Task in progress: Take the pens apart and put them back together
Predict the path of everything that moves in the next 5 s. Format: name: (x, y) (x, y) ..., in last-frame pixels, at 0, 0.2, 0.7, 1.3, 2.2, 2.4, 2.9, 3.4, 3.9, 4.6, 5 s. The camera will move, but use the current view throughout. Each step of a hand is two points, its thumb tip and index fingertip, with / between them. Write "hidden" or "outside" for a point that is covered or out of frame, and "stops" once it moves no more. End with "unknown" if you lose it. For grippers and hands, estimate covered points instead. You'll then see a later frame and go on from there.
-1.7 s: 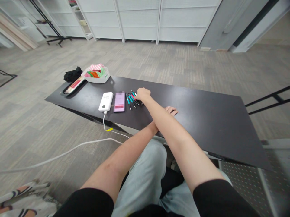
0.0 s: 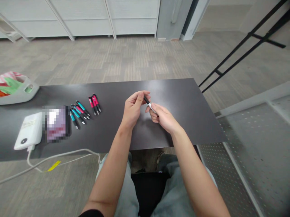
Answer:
white pen barrel: (152, 108) (153, 104) (157, 105) (157, 104) (152, 104) (152, 106) (151, 102) (151, 103) (150, 103) (152, 105) (154, 105)
black pen grip section: (146, 100) (150, 98) (151, 98) (150, 97) (145, 98) (144, 97) (143, 94) (144, 96) (144, 96) (141, 96) (132, 94)
left hand: (144, 91)/(147, 95) (145, 90)/(149, 95) (149, 89)/(148, 94) (139, 87)/(139, 89) (136, 105)/(133, 97) (147, 95)/(145, 92) (148, 90)/(148, 94) (149, 91)/(147, 95) (150, 93)/(146, 97) (143, 89)/(140, 95) (132, 88)/(130, 90)
right hand: (147, 101)/(148, 112) (149, 102)/(151, 108) (149, 103)/(152, 104) (150, 102)/(154, 103) (148, 101)/(147, 108) (148, 98)/(146, 110) (147, 99)/(146, 105) (144, 101)/(148, 105) (144, 100)/(147, 106) (143, 103)/(146, 104) (146, 102)/(148, 106)

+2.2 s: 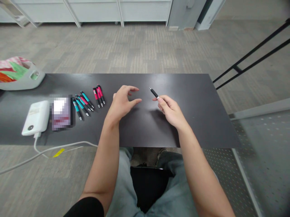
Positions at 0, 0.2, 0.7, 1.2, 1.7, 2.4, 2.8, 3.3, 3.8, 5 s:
white pen barrel: (160, 101) (160, 103) (159, 97) (159, 99) (158, 99) (159, 101) (161, 101) (164, 102) (163, 102) (167, 101)
black pen grip section: (154, 93) (155, 92) (154, 88) (155, 90) (154, 91) (151, 91) (139, 87) (137, 98) (139, 102) (139, 102)
thin white ink refill: hidden hidden hidden hidden hidden (154, 97) (153, 96) (156, 95) (154, 95) (160, 95)
small pen spring: hidden hidden hidden hidden hidden hidden (152, 94) (155, 93) (153, 94) (146, 97)
left hand: (142, 100)/(139, 92) (156, 89)/(153, 87) (158, 84)/(156, 89) (159, 86)/(155, 90) (159, 87)/(154, 92) (152, 83)/(148, 89) (139, 80)/(136, 83) (142, 97)/(138, 100) (148, 91)/(142, 91) (147, 100)/(147, 98)
right hand: (156, 96)/(154, 104) (157, 94)/(153, 106) (155, 95)/(153, 101) (151, 96)/(155, 101) (152, 95)/(154, 102) (150, 99)/(153, 99) (153, 98)/(155, 102) (155, 97)/(158, 102) (154, 98)/(157, 103) (158, 98)/(161, 102)

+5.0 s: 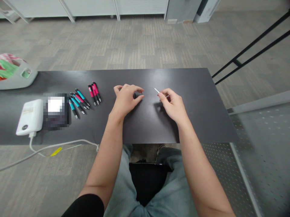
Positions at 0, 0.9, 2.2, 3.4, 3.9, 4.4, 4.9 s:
white pen barrel: (165, 97) (166, 97) (158, 101) (161, 98) (163, 96) (164, 96) (164, 98)
thin white ink refill: (157, 91) (157, 91) (146, 92) (142, 102) stops
left hand: (144, 97)/(144, 94) (143, 98)/(142, 98) (137, 77)/(133, 81) (148, 105)/(148, 97) (149, 101)/(147, 97) (129, 88)/(127, 87) (121, 96)/(121, 96)
right hand: (155, 94)/(159, 98) (156, 93)/(160, 98) (151, 99)/(154, 104) (157, 99)/(154, 96) (161, 98)/(158, 91) (164, 97)/(162, 93) (180, 95)/(181, 95)

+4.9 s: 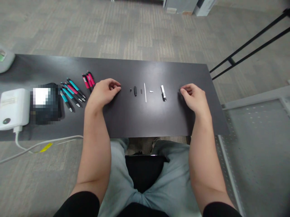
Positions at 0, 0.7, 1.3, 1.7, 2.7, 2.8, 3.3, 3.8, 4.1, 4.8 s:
white pen barrel: (163, 93) (164, 92) (167, 84) (181, 76) (175, 80) (171, 82) (158, 90) (155, 88) (140, 77) (139, 88)
thin white ink refill: (145, 93) (145, 93) (145, 93) (145, 93) (145, 93) (145, 93) (145, 93) (145, 93) (146, 93) (164, 96)
small white clicker piece: (151, 92) (151, 92) (149, 97) (151, 97) (150, 99) (153, 95) (154, 83) hidden hidden hidden
left hand: (120, 89)/(120, 88) (145, 87)/(148, 84) (147, 89)/(150, 91) (150, 98)/(146, 96) (152, 99)/(146, 98) (155, 94)/(148, 94) (161, 83)/(150, 80) (164, 91)/(154, 85) (150, 74)/(141, 73) (144, 89)/(144, 86)
right hand: (179, 90)/(181, 90) (164, 89)/(169, 93) (164, 83)/(170, 88) (181, 72)/(175, 76) (173, 78)/(172, 81) (168, 82)/(170, 84) (153, 93)/(158, 93) (150, 94)/(155, 92) (143, 93)/(146, 91) (164, 102)/(166, 101)

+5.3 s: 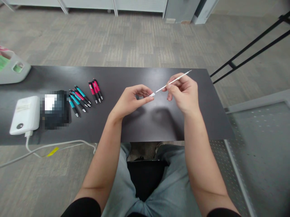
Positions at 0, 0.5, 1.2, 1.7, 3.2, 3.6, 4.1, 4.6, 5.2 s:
white pen barrel: (150, 96) (148, 96) (139, 92) (132, 91) (129, 89) (130, 90) (135, 94) stops
black pen grip section: (137, 97) (137, 97) (137, 97) (137, 97) (138, 96) (148, 86) (154, 80) stops
thin white ink refill: (173, 81) (160, 88) (147, 84) (140, 84) (137, 81) (137, 82) (144, 88) stops
small pen spring: hidden hidden (142, 96) (144, 97) (138, 77) (139, 79) (146, 86) stops
left hand: (161, 100)/(151, 97) (158, 98)/(151, 96) (148, 91)/(142, 92) (140, 90)/(136, 91) (137, 87)/(132, 87) (136, 89)/(133, 90) (142, 94)/(138, 95) stops
right hand: (160, 84)/(168, 84) (152, 87)/(157, 89) (139, 87)/(143, 85) (144, 96)/(146, 96) (138, 99)/(137, 94) (145, 84)/(150, 82) (153, 76)/(160, 78) stops

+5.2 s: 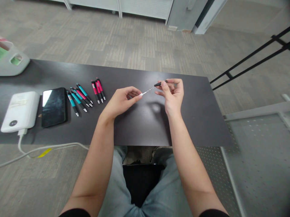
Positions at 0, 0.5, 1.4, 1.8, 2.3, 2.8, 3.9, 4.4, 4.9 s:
white pen barrel: (138, 96) (138, 96) (138, 95) (136, 95) (135, 94) (135, 95) (135, 94) (136, 94) (128, 88)
black pen grip section: (160, 84) (161, 84) (151, 88) (146, 93) (146, 93) (146, 93) (145, 94) (146, 93) (138, 83)
left hand: (146, 97)/(141, 97) (147, 97)/(141, 97) (146, 94)/(142, 95) (144, 96)/(141, 95) (142, 95)/(141, 94) (143, 96)/(141, 95) (142, 95)/(141, 96) (142, 94)/(141, 95) (134, 86)/(136, 84)
right hand: (160, 80)/(165, 82) (161, 79)/(167, 82) (151, 86)/(158, 87) (145, 90)/(152, 91) (147, 90)/(150, 91) (146, 91)/(150, 94) (144, 92)/(150, 98) (147, 88)/(154, 99) (137, 101)/(134, 98)

